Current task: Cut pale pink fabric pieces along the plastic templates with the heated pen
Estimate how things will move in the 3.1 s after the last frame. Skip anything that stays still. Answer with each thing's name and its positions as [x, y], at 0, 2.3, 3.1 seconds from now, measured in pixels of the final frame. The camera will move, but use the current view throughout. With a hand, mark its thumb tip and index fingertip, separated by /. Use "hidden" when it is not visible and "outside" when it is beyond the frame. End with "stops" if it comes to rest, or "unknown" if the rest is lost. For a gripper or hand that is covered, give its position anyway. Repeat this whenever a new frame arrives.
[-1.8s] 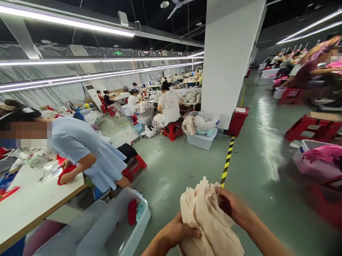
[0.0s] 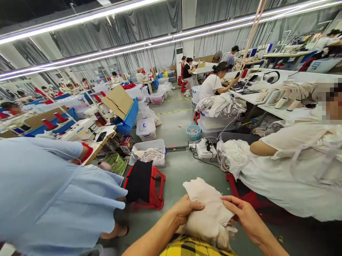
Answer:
bundle of pale pink fabric pieces: [207, 212] [246, 106] [251, 111]
left hand: [206, 209]/[207, 198] [241, 104]/[244, 107] [246, 109]/[249, 113]
right hand: [222, 198]/[217, 200] [259, 103]/[260, 107] [259, 109]/[256, 111]

